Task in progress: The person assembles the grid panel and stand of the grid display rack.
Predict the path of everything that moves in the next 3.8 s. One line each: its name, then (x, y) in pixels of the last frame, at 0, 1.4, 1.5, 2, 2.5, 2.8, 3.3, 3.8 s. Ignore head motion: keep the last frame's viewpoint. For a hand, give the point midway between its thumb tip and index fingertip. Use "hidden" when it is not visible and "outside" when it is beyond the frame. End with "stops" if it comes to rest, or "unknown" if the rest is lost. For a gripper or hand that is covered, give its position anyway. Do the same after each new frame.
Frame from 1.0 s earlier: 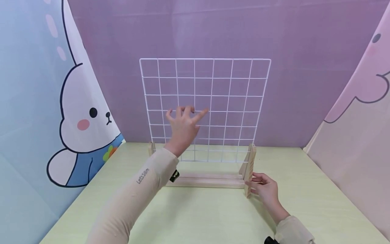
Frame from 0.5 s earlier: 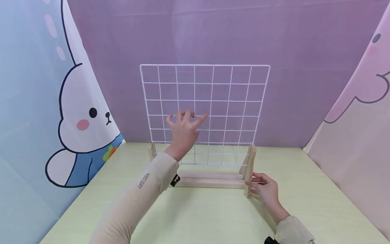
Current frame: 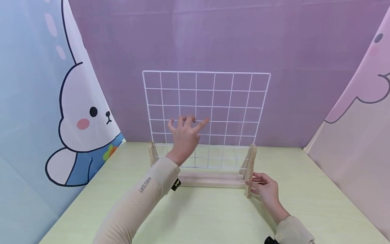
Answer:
white wire grid panel: (204, 121) (204, 131) (204, 133) (204, 136) stops
left hand: (201, 124) (201, 135) (201, 135) (201, 138) stops

